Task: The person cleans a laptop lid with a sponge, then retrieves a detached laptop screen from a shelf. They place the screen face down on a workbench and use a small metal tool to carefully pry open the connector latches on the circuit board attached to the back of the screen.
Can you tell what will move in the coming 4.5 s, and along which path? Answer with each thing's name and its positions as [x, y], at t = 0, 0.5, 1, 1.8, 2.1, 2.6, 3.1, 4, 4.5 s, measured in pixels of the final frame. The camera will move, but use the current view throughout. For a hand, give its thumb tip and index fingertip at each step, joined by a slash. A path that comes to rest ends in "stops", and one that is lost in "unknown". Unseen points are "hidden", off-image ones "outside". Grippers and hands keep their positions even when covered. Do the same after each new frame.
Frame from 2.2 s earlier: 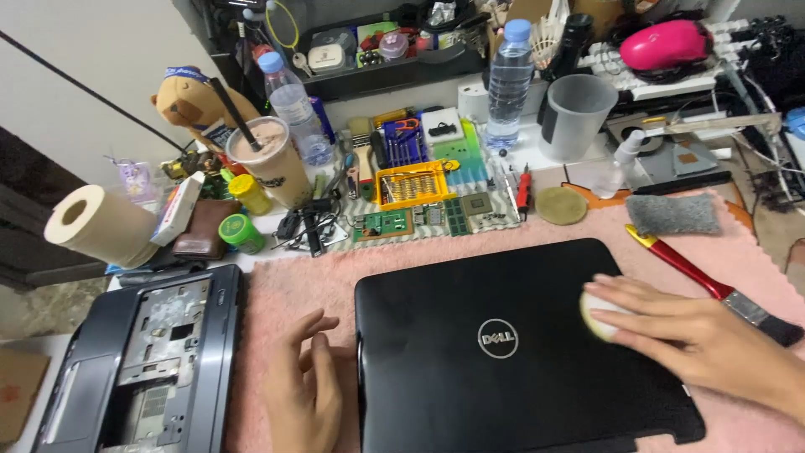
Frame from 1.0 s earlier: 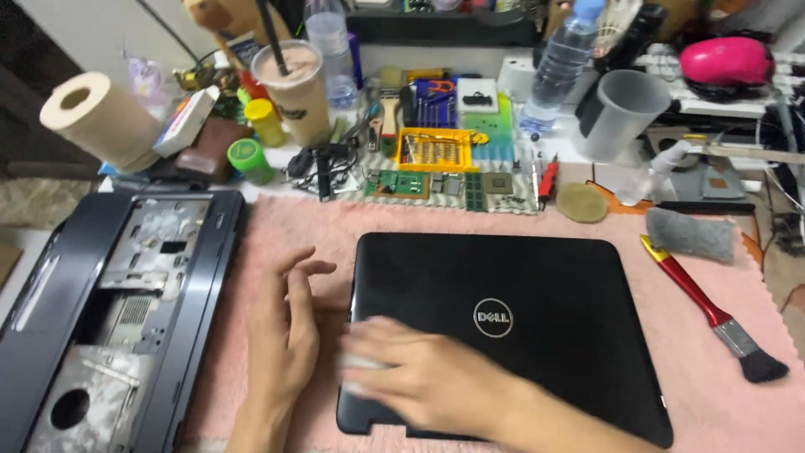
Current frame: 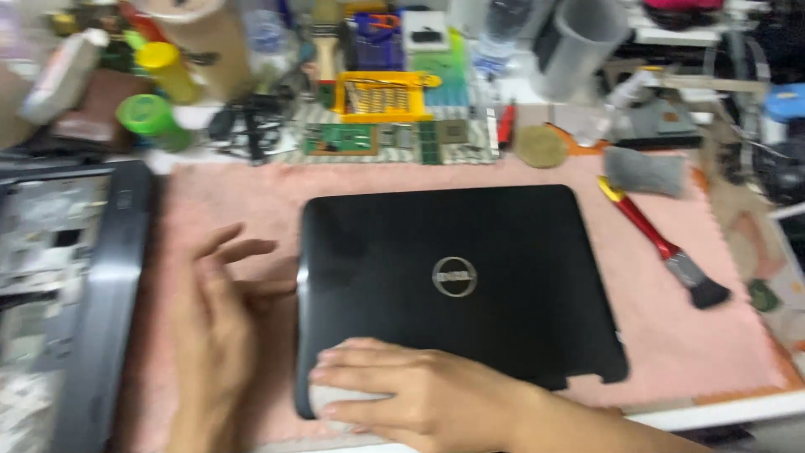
black Dell laptop lid: [455, 292] [454, 298] [456, 297] [455, 285] [451, 284] [448, 289] [444, 286] [459, 286] [482, 287]
round white and yellow sponge: [342, 396] [635, 334] [549, 308] [558, 158] [542, 178] [542, 178] [537, 192] [548, 142] hidden
round tan pad: [541, 146] [541, 146] [541, 146] [541, 146] [536, 134] [555, 119] [541, 179] [548, 129] [548, 129]
left hand: [210, 262]/[241, 231] [248, 265]/[253, 240] [260, 279]/[274, 257] [283, 272]/[287, 243] [277, 276]/[280, 248] [278, 285]/[281, 257] [277, 279]/[281, 256] [295, 294]/[270, 238] [282, 316]/[247, 245]
right hand: [352, 429]/[327, 415] [632, 371]/[623, 322] [552, 343]/[538, 303] [539, 167]/[540, 138] [539, 126]/[533, 108] [556, 103]/[553, 97] [537, 169]/[528, 138] [596, 241]/[595, 234] [636, 258]/[622, 261]

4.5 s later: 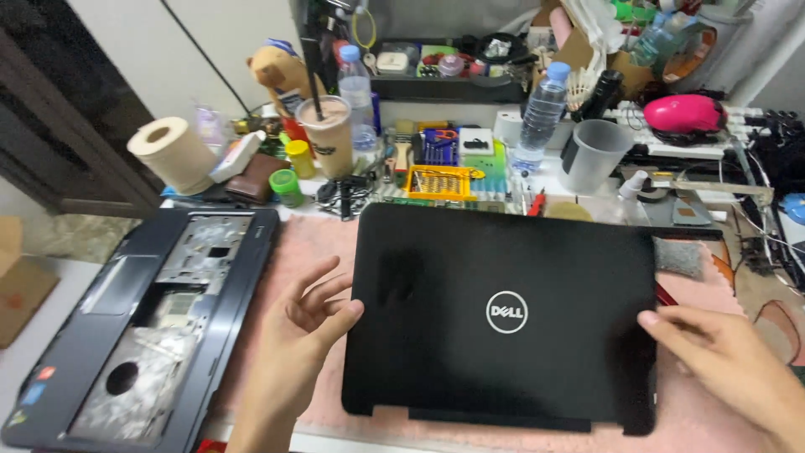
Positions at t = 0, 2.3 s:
black Dell laptop lid: [503, 321] [564, 257]
left hand: [356, 305]/[339, 261] [474, 304]/[472, 243]
right hand: [646, 321]/[638, 327] outside

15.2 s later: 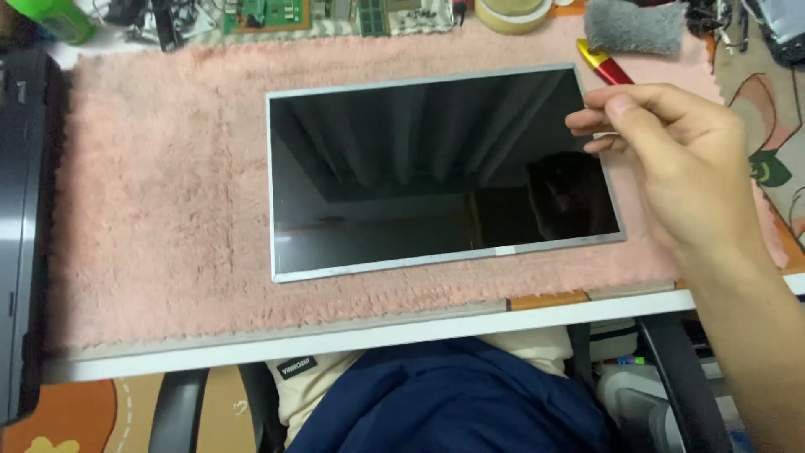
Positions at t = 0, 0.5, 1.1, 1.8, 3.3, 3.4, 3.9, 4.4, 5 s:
laptop LCD screen panel: [440, 172] [427, 177] [436, 168] [459, 178] [422, 143] [423, 161] [419, 181] [407, 177] [399, 199]
right hand: [612, 99]/[586, 96] [632, 64]/[610, 57] [601, 129]/[586, 148] [597, 135]/[595, 152] [672, 102]/[657, 91] [643, 119]/[623, 118] [598, 148]/[589, 147] unknown

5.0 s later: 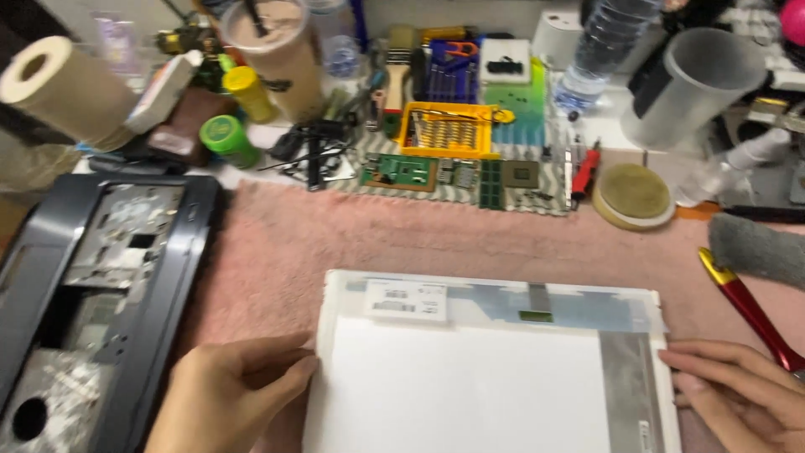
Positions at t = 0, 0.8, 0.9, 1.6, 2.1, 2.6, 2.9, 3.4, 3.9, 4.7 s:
laptop LCD screen panel: [493, 384] [489, 365] [495, 366] [508, 357] [505, 336] [502, 355] [500, 360] [487, 339] [490, 336] [494, 341]
thin metal screwdriver: hidden [579, 163] [579, 163] [585, 147] [696, 181] [738, 279] [758, 296] [745, 316] [766, 310] [716, 328]
left hand: [310, 364]/[309, 339] [475, 331]/[490, 287] [484, 329]/[494, 292] [533, 327]/[528, 304] [534, 328]/[529, 302] [546, 331]/[562, 301] [592, 335]/[596, 303] [607, 374]/[603, 300] [605, 370]/[602, 305] [616, 367]/[615, 319]
right hand: [683, 375]/[659, 353] [592, 315]/[580, 296] [586, 302]/[575, 283] [566, 164]/[573, 204] [645, 167]/[625, 170] [730, 277]/[693, 255] [745, 285]/[718, 264] [689, 311]/[721, 311] [711, 301]/[669, 292] [642, 323]/[650, 316]

